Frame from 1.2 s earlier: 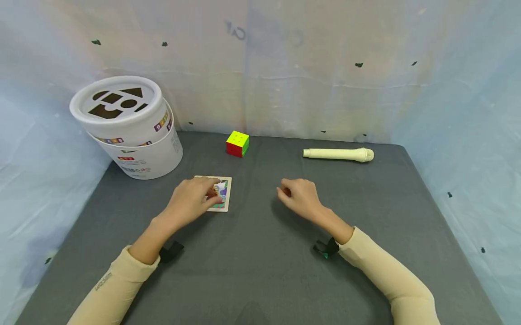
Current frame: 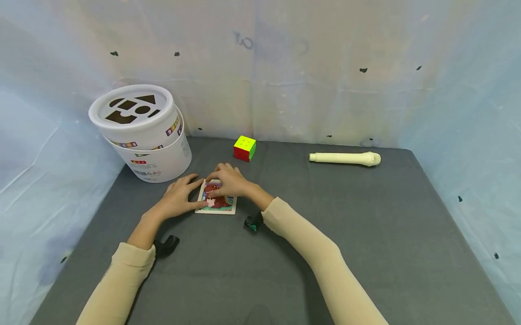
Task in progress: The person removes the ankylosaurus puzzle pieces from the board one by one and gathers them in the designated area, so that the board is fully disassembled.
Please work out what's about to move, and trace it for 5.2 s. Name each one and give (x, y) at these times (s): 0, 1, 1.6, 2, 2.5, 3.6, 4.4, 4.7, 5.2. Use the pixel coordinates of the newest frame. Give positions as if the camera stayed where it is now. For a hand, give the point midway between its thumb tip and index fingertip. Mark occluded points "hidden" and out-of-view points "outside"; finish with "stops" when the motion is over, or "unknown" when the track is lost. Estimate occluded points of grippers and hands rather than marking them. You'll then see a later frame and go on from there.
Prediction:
red and purple corner puzzle piece: (208, 187) (208, 187) (208, 187) (208, 186) (210, 184) (250, 186) stops
right hand: (203, 190) (202, 190) (202, 189) (201, 188) (203, 182) (244, 180) (245, 187) stops

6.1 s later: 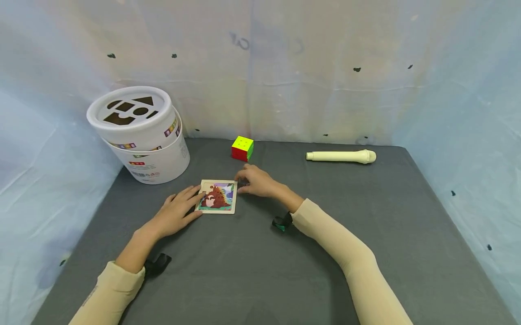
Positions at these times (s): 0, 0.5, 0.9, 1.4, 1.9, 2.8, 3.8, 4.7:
purple and red edge puzzle piece: (220, 188) (216, 186) (216, 186) (216, 186) (216, 185) (219, 183) (265, 185) (265, 187)
right hand: (232, 187) (208, 191) (208, 191) (208, 191) (209, 190) (212, 183) (258, 183) (260, 186)

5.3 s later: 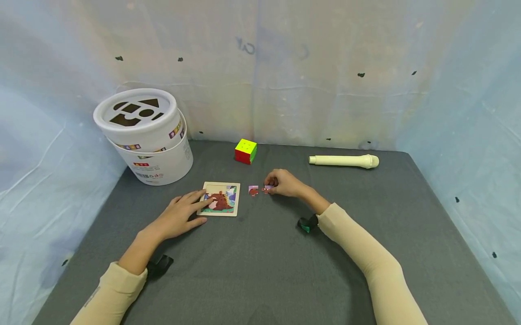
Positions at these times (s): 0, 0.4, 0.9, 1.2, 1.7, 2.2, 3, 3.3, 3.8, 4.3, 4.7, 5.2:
white and purple corner puzzle piece: (231, 190) (231, 190) (231, 191) (231, 190) (232, 190) (232, 188) (273, 184) (284, 187) stops
right hand: (263, 189) (240, 188) (223, 194) (223, 195) (223, 195) (224, 188) (268, 179) (278, 185) (279, 187) stops

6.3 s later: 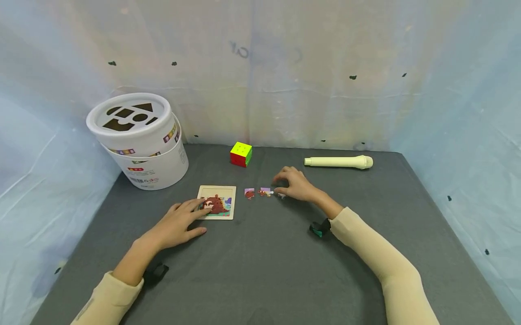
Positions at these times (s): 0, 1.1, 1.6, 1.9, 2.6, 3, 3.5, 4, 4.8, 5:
blue and red edge puzzle piece: (204, 201) (203, 201) (203, 202) (203, 201) (203, 201) (203, 201) (202, 200) (214, 194) (251, 203) (250, 205)
right hand: (269, 188) (205, 199) (205, 202) (204, 202) (199, 199) (198, 200) (197, 198) (208, 192) (246, 200) (246, 203)

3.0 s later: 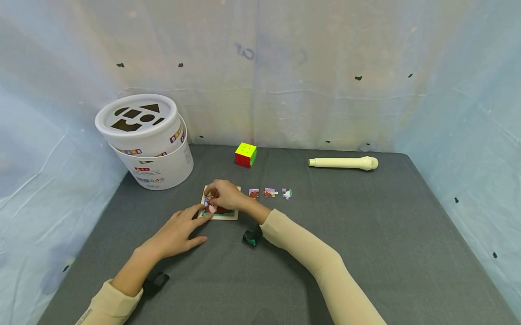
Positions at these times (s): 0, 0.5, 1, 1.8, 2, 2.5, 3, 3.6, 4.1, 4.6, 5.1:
blue and red edge puzzle piece: (208, 200) (207, 199) (219, 194) (256, 203) (255, 206) (255, 208) stops
right hand: (203, 200) (202, 198) (213, 192) (251, 200) (251, 203) (250, 208) stops

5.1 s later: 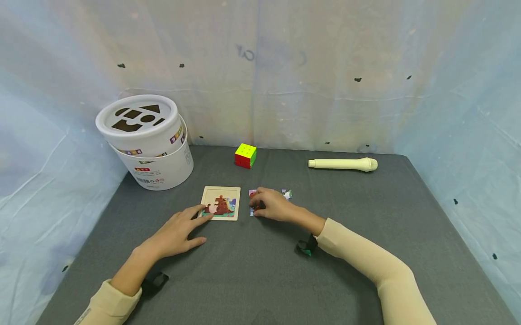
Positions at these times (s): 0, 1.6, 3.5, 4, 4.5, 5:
right hand: (247, 211) (212, 204) (213, 204) (212, 205) (217, 198) (219, 196)

